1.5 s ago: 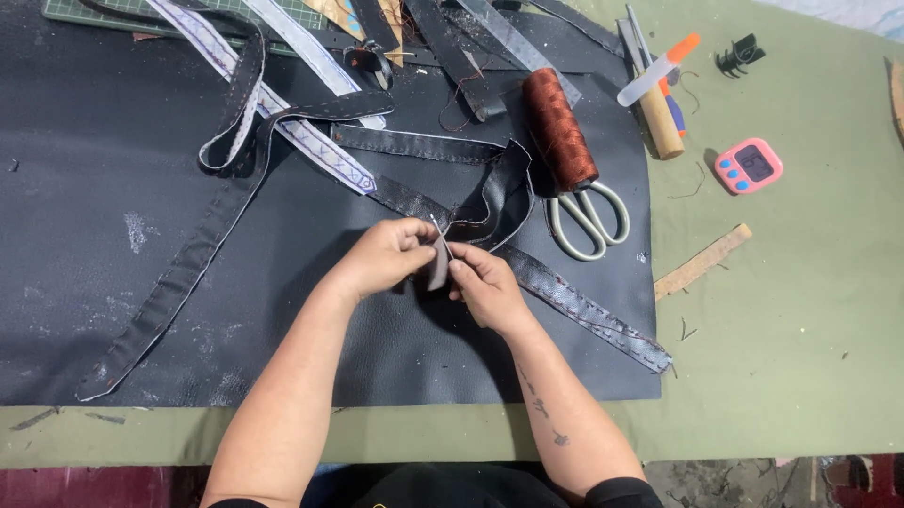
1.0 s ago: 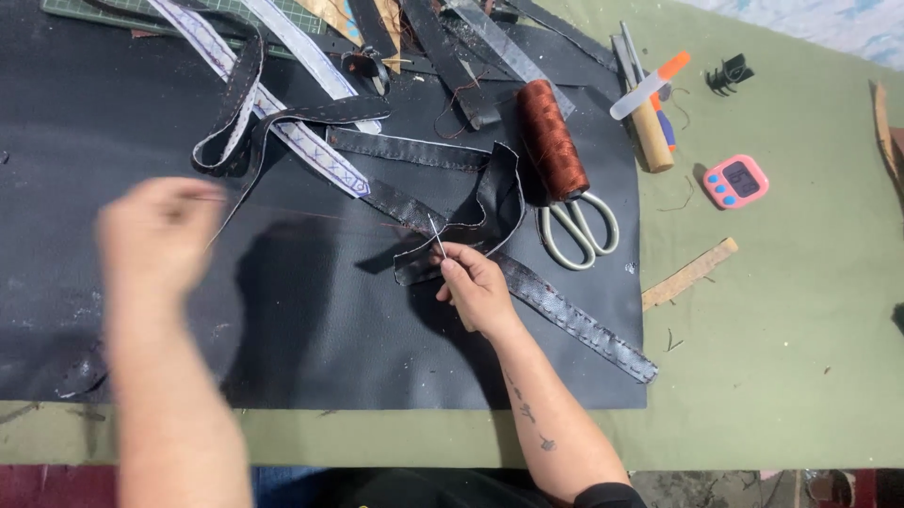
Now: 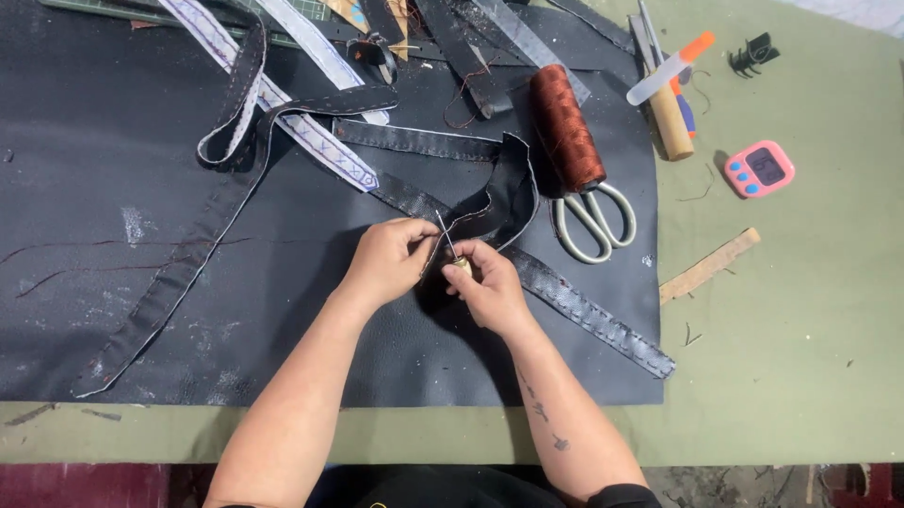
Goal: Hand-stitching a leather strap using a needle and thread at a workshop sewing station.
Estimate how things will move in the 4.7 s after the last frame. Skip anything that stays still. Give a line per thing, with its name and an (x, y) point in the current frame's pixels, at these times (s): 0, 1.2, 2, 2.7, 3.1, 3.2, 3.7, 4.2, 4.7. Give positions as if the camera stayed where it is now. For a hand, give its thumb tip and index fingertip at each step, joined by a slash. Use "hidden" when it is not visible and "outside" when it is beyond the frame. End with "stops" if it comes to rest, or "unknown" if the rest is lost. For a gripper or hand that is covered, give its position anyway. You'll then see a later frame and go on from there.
length of reddish-brown thread: (134, 244) (134, 244) (134, 244) (145, 250) (152, 248) (152, 248) (152, 248) (147, 248) (142, 247)
left hand: (431, 240)/(443, 232) (455, 240)/(449, 225) (435, 242)/(440, 235) (410, 224)/(413, 220) (447, 241)/(448, 229) (447, 239)/(446, 228) (446, 231)/(449, 232) (428, 220)/(437, 227) (428, 220)/(438, 227)
right hand: (448, 268)/(449, 256) (457, 263)/(454, 242) (460, 258)/(449, 242) (457, 260)/(449, 242) (455, 264)/(449, 240) (452, 264)/(449, 240) (450, 269)/(453, 240) (448, 276)/(448, 235) (452, 278)/(442, 236)

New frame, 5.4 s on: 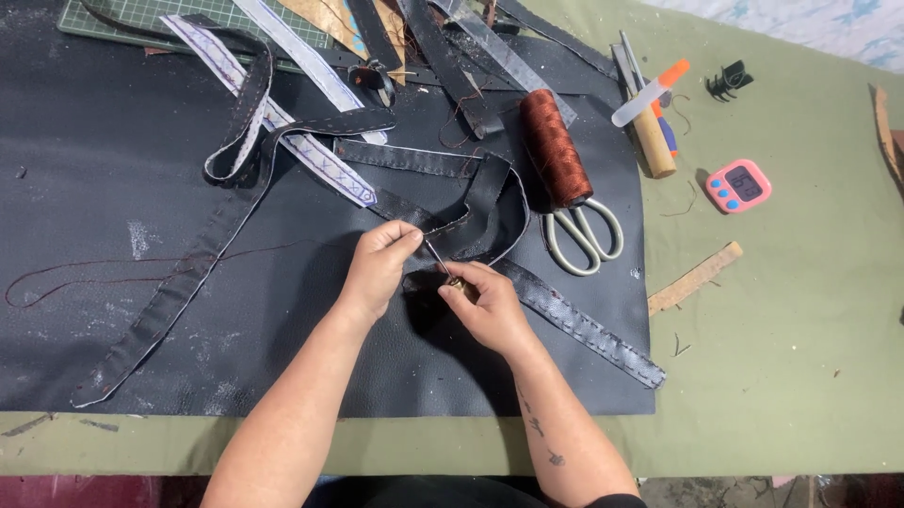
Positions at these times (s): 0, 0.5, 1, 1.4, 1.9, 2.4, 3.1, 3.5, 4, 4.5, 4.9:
wooden-handled stitching awl: (455, 282) (456, 276) (456, 275) (452, 275) (453, 277) (473, 288) (833, 417) (821, 384) (624, 335) (452, 293) (466, 305)
short black leather strap with grey underside: (469, 212) (468, 213) (472, 213) (471, 219) (471, 215) (472, 212) (411, 191) (244, 165) (372, 185) (434, 208) (434, 209)
length of reddish-brown thread: (155, 260) (164, 259) (167, 258) (163, 257) (165, 259) (186, 262) (693, 329) (564, 316) (528, 299) (556, 319) (556, 319)
left hand: (420, 235)/(427, 240) (425, 236)/(431, 239) (430, 238)/(437, 245) (424, 236)/(431, 242) (423, 236)/(431, 241) (421, 236)/(428, 242) (356, 208)/(362, 214) (211, 198)/(199, 184) (427, 243)/(435, 236) (425, 248)/(438, 245) (425, 251)/(437, 255)
right hand: (443, 288)/(439, 264) (455, 279)/(445, 260) (455, 276)/(445, 274) (453, 277)/(444, 279) (450, 279)/(443, 282) (470, 271)/(456, 271) (867, 395)/(871, 358) (803, 368)/(820, 354) (608, 300)/(611, 269) (452, 294)/(444, 263) (458, 286)/(460, 248)

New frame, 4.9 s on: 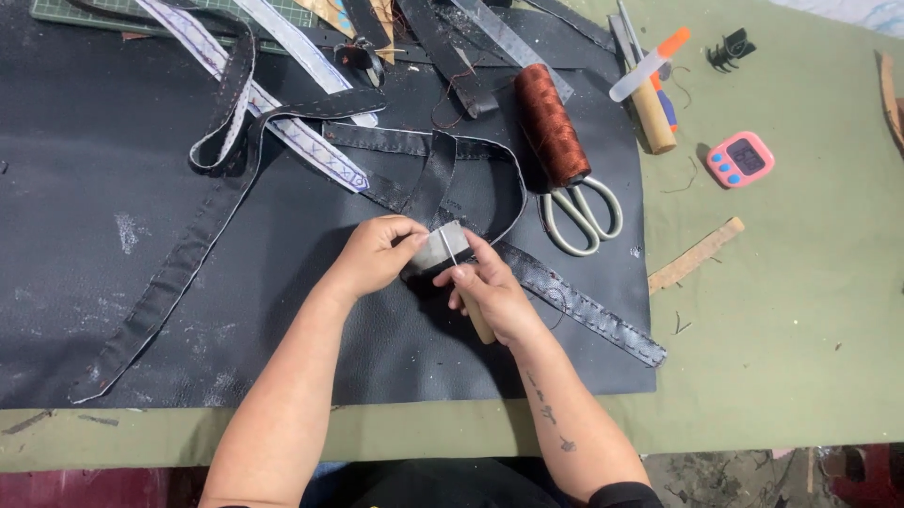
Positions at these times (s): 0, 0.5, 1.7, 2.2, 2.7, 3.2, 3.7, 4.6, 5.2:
wooden-handled stitching awl: (465, 289) (459, 278) (454, 275) (451, 274) (450, 269) stops
left hand: (422, 235)/(434, 239) (414, 236)/(426, 223) (419, 237)/(431, 229) (430, 231)/(439, 229) (435, 236)/(442, 239) (438, 239)/(442, 241) stops
right hand: (456, 269)/(458, 231) (453, 275)/(459, 237) (445, 278)/(445, 248) stops

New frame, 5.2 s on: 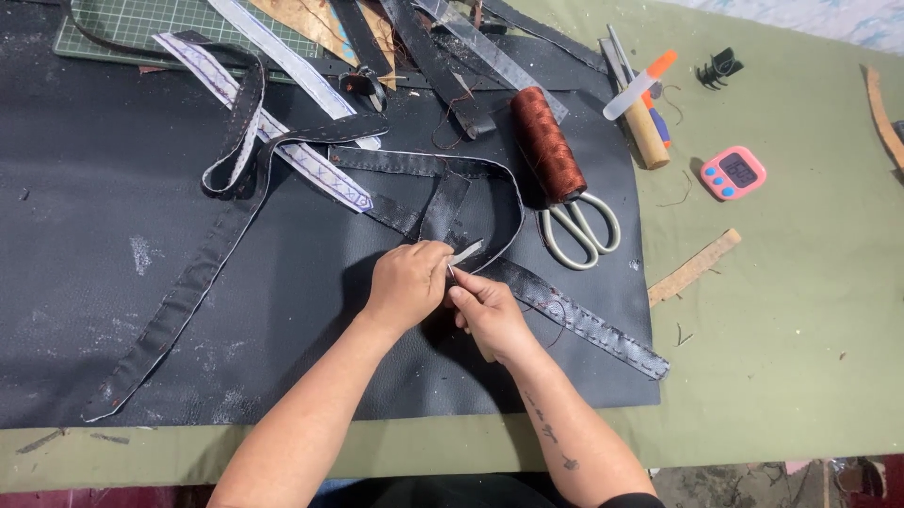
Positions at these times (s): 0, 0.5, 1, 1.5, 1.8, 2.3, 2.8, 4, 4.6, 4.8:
wooden-handled stitching awl: (456, 284) (449, 290) (451, 288) (454, 286) (454, 286) (487, 271) (459, 288) (455, 291) (451, 299) (451, 300)
short black leather strap with grey underside: (441, 214) (436, 210) (437, 210) (433, 208) (435, 209) (429, 234) (384, 245) (378, 277) stops
length of reddish-brown thread: (559, 313) (559, 313) (559, 313) (559, 313) (559, 313) (559, 313) (559, 313) (435, 261) (431, 268) (427, 263)
left hand: (445, 257)/(450, 260) (431, 242)/(435, 243) (433, 243)/(436, 245) (435, 243)/(440, 245) (436, 245)/(440, 246) (421, 243)/(415, 232) (415, 242)/(428, 236) (429, 247)/(429, 240) (428, 253)/(430, 248) (415, 235)/(428, 241)
right hand: (453, 291)/(448, 266) (445, 300)/(443, 261) (451, 296)/(445, 260) (453, 292)/(446, 258) (451, 294)/(445, 261) (480, 273)/(479, 243) (445, 296)/(442, 275) (444, 292)/(438, 280) (439, 301)/(430, 282) (439, 303)/(431, 286)

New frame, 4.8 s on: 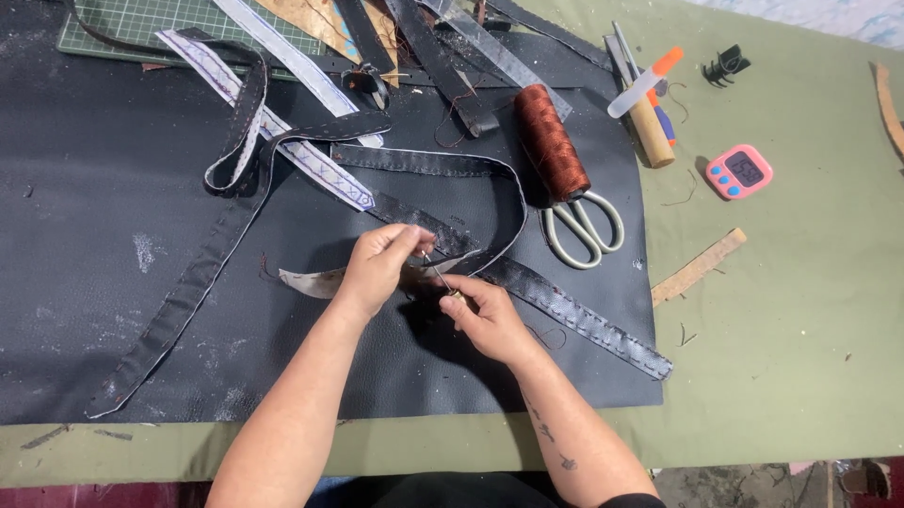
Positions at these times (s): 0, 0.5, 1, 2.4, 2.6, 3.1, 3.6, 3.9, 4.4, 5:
length of reddish-brown thread: (431, 260) (443, 264) (448, 269) (446, 277) (442, 277) (434, 258) (435, 254) (431, 255) (446, 257) (444, 263)
left hand: (419, 232)/(432, 237) (446, 272)/(451, 225) (442, 259)/(450, 251) (440, 255)/(454, 256) (440, 254)/(450, 254) (430, 239)/(434, 248) (431, 237)/(431, 247) (431, 239)/(436, 240) (435, 258)/(441, 237) (431, 252)/(439, 246)
right hand: (443, 299)/(435, 283) (453, 293)/(443, 281) (456, 294)/(444, 283) (451, 303)/(443, 289) (450, 306)/(445, 275) (446, 300)/(441, 262) (450, 303)/(438, 267) (446, 306)/(434, 269) (449, 297)/(446, 278) (447, 298)/(443, 283)

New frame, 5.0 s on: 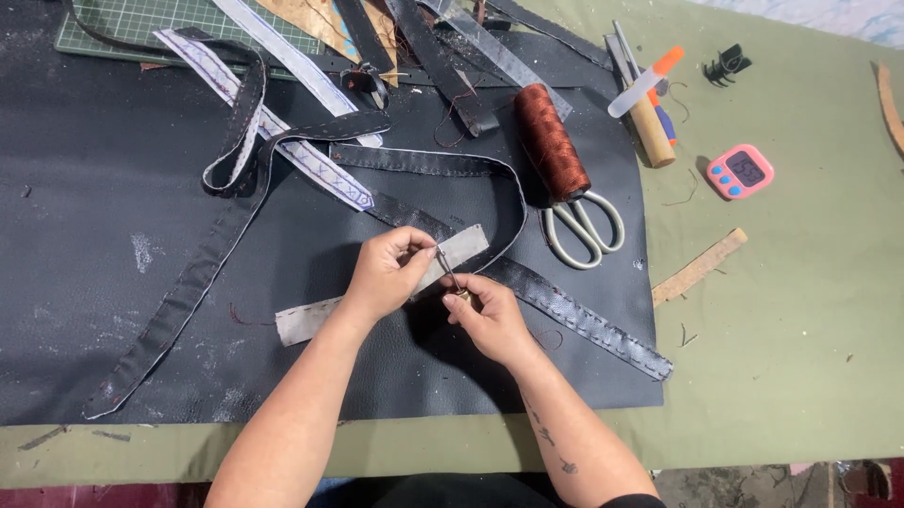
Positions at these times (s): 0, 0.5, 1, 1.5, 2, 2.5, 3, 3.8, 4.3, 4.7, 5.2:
wooden-handled stitching awl: (460, 294) (484, 287) (579, 282) (616, 274) (587, 281) (526, 270) (510, 305) (546, 290) (549, 295) (516, 285) (468, 290)
short black leather strap with grey underside: (383, 286) (381, 287) (342, 274) (266, 252) (276, 259) (300, 187) (451, 247) (505, 268) (510, 270) (498, 221) (503, 230)
length of reddish-brown thread: (444, 262) (454, 250) (501, 240) (487, 224) (496, 247) (439, 258) (466, 228) (510, 179) stops
left hand: (430, 252)/(439, 246) (431, 253)/(439, 249) (397, 237)/(404, 230) (290, 195)/(289, 190) (333, 209)/(342, 207) (323, 206)/(335, 197) (466, 287)/(455, 281) (459, 284)/(461, 263) (474, 290)/(469, 238) (428, 245)/(431, 242) (426, 248)/(434, 239)
right hand: (446, 298)/(443, 283) (466, 286)/(462, 272) (583, 243)/(579, 226) (644, 236)/(645, 221) (607, 235)/(615, 218) (509, 261)/(518, 232) (503, 263)/(481, 256) (524, 262)/(549, 243) (531, 271)/(553, 257) (507, 259)/(523, 229) (458, 290)/(456, 263)

